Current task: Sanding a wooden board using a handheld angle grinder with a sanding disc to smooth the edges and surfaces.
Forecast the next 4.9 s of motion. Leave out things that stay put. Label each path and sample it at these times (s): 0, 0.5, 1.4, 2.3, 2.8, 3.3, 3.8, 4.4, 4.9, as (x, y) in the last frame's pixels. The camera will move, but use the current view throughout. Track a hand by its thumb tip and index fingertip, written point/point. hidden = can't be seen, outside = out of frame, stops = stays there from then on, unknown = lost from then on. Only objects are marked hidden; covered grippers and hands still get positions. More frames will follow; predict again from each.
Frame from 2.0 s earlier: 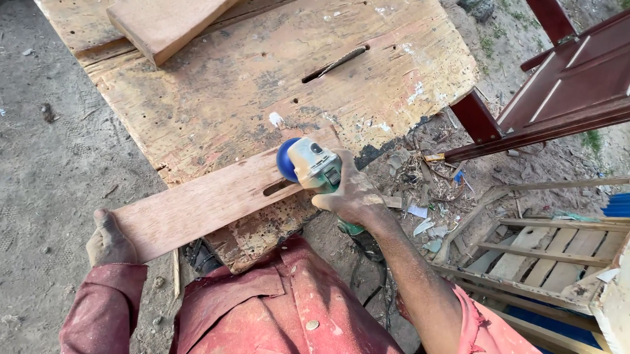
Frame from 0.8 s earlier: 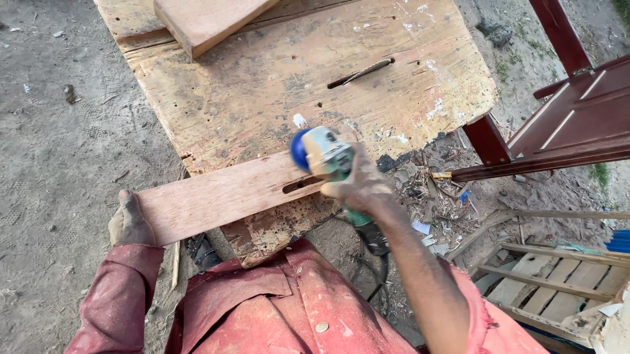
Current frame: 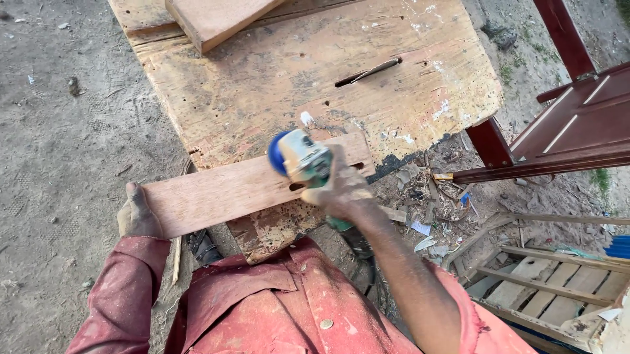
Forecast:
green angle grinder with blue disc: (317, 174) (319, 172) (324, 190) (273, 225) (260, 226) (374, 187) (392, 198) (403, 200) (349, 200)
left hand: (138, 181)/(163, 196) (136, 182)/(162, 196) (138, 180)/(163, 194) (130, 183)/(149, 181) (135, 181)/(156, 179) (143, 177)/(152, 177) (143, 179)/(155, 183) stops
right hand: (310, 199)/(325, 158) (307, 187)/(324, 147) (320, 214)/(337, 173) (273, 247)/(279, 202) (263, 249)/(273, 196) (363, 208)/(388, 172) (379, 218)/(401, 179) (390, 221)/(409, 177) (348, 224)/(361, 178)

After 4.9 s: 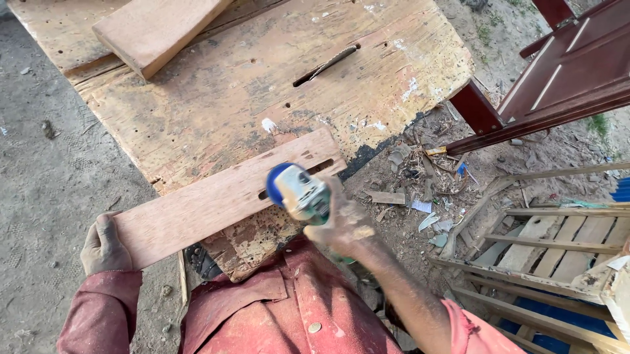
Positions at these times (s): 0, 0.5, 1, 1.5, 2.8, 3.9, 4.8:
green angle grinder with blue disc: (312, 206) (316, 180) (271, 199) (325, 174) (262, 188) (319, 167) (302, 186)
right hand: (313, 231)/(321, 180) (311, 205)/(325, 155) (273, 222)/(281, 172) (319, 191)/(333, 150) (255, 214)/(268, 169) (309, 185)/(330, 144) (295, 211)/(311, 160)

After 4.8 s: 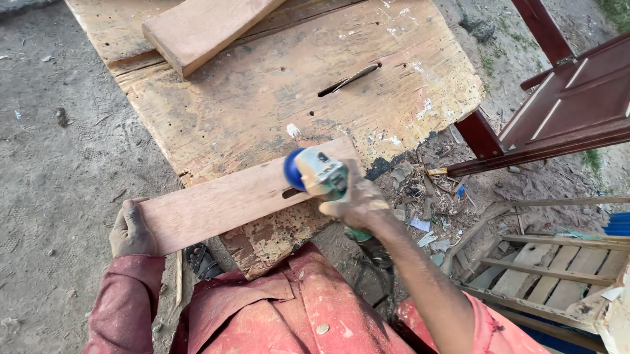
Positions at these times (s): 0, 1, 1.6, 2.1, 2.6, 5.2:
slotted wooden board: (251, 195) (245, 195) (254, 195) (256, 194) (254, 193) (326, 172)
green angle grinder with blue disc: (333, 187) (290, 203) (316, 210) (388, 196) (356, 203) (479, 250)
left hand: (128, 203)/(149, 205) (127, 203)/(148, 203) (130, 207)/(149, 208) (132, 206)/(151, 208) (132, 206)/(149, 211) (99, 254)/(147, 230)
right hand: (326, 210)/(341, 164) (292, 230)/(296, 180) (316, 230)/(330, 190) (375, 214)/(398, 175) (355, 225)/(367, 181) (450, 223)/(485, 223)

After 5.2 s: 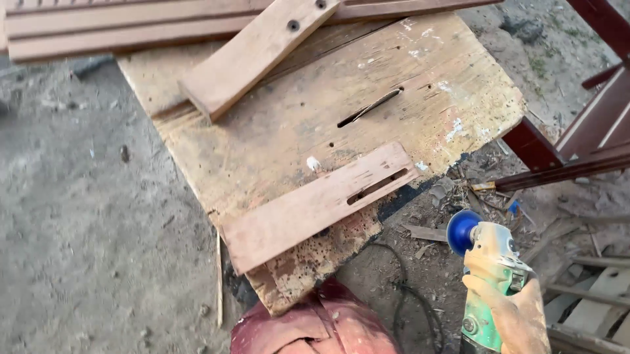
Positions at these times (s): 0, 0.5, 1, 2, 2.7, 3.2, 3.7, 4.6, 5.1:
slotted wooden board: (319, 205) (319, 205) (319, 205) (319, 205) (319, 205) (319, 205) (319, 205) (317, 193) (285, 191)
green angle grinder with blue disc: (488, 275) (465, 268) (470, 267) (450, 281) (450, 282) (437, 268) (428, 274) (432, 274) (426, 269)
left hand: (97, 292)/(138, 269) (61, 312)/(138, 261) unknown
right hand: (454, 247)/(495, 244) (443, 259)/(485, 257) (442, 258)/(484, 253) (436, 271)/(484, 261) (433, 270)/(463, 250) (422, 261)/(459, 247) (406, 261)/(442, 252) (416, 270)/(451, 246) (409, 266)/(444, 240)

